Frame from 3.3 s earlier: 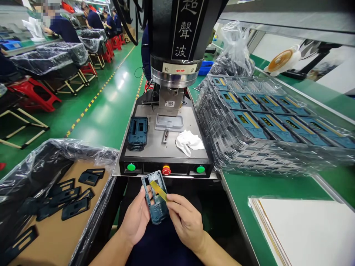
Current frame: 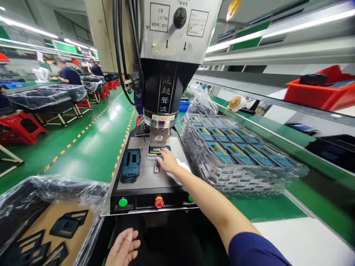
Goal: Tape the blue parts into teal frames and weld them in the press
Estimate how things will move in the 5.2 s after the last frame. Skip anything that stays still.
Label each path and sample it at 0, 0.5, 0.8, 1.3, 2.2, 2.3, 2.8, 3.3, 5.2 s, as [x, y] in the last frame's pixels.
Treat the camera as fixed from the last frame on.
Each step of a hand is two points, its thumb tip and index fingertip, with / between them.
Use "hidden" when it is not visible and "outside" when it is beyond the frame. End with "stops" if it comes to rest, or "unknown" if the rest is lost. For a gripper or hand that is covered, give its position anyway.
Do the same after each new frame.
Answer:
teal plastic frame: [159, 150] [161, 150] [161, 150] [161, 150] [161, 150] [161, 150] [158, 149] [157, 149] [147, 241]
translucent yellow strip: [156, 152] [158, 152] [158, 152] hidden hidden hidden [155, 151] [155, 152] [144, 242]
left hand: [131, 230]/[130, 229] [137, 221]/[129, 204] [134, 221]/[128, 205] unknown
right hand: [157, 157]/[159, 153] [180, 207]/[188, 194] [177, 209]/[187, 196] [180, 192]/[181, 182] [162, 155]/[165, 155] [161, 155]/[165, 155] [160, 152]/[164, 151] [159, 152]/[161, 153] unknown

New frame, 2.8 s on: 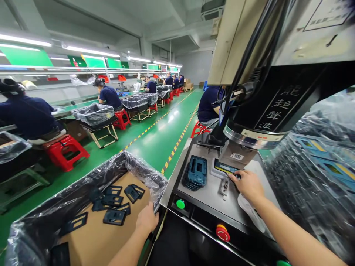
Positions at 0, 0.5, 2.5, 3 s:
teal plastic frame: [228, 169] [227, 169] outside outside
translucent yellow strip: [224, 170] [223, 171] outside outside
left hand: [156, 213]/[153, 209] [156, 214]/[154, 208] outside/[188, 232] [199, 246]/[197, 256]

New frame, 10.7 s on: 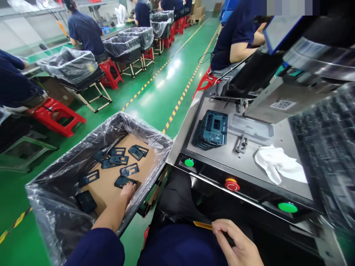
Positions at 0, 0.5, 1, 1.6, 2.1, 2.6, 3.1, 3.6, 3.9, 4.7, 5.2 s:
teal plastic frame: [126, 183] [121, 170] [204, 197] [229, 213] [222, 210] [221, 215] [263, 140] [253, 130] [248, 125] [256, 125] [257, 126]
translucent yellow strip: [204, 225] [211, 216] [238, 216] [227, 224] [227, 219] [230, 226] [261, 143] [250, 133] [245, 128] [253, 127] [256, 128]
left hand: [138, 188]/[136, 186] [122, 165]/[125, 166] [195, 201]/[194, 190] [222, 229]/[222, 208] [220, 216]/[213, 204] [217, 214]/[214, 203] [161, 175]/[155, 169] [159, 175]/[157, 172] [159, 175]/[157, 171] [159, 174]/[156, 169] [198, 188]/[198, 172]
right hand: [217, 229]/[215, 230] [226, 221]/[223, 217] [261, 227]/[253, 220] [245, 229]/[239, 225] [263, 234]/[255, 223] [252, 247]/[244, 208] [278, 159]/[288, 138] unknown

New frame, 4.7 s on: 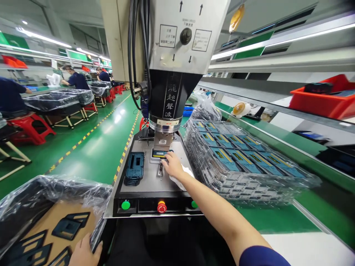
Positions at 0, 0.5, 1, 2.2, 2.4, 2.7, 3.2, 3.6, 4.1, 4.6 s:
teal plastic frame: [162, 154] [163, 154] [163, 154] [163, 154] [163, 154] [162, 154] [162, 154] [158, 168] [154, 246] [148, 251]
translucent yellow strip: [159, 156] [160, 156] [160, 156] hidden hidden [160, 157] [159, 156] [156, 171] [151, 205] [145, 246]
left hand: [96, 239]/[92, 235] [136, 226]/[134, 208] [120, 222]/[115, 211] [101, 228]/[101, 226] [101, 228]/[100, 227] [101, 228]/[100, 227] [102, 228]/[101, 228] [101, 227]/[98, 223] unknown
right hand: [162, 161]/[163, 158] [184, 214]/[192, 200] [184, 218]/[193, 203] [168, 161]/[169, 156] [167, 160]/[168, 156] [165, 159]/[166, 157] [163, 155]/[164, 157] [163, 174]/[163, 175] [159, 243]/[161, 243] [157, 241]/[153, 242]

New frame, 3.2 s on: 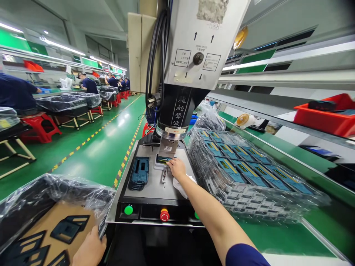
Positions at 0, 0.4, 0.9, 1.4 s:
teal plastic frame: [166, 160] [163, 175] [157, 256] [149, 261]
translucent yellow strip: [163, 163] [161, 177] [155, 212] [147, 255]
right hand: [167, 162]/[168, 164] [168, 181]/[167, 182] [161, 253]/[163, 253] [159, 251]/[155, 252]

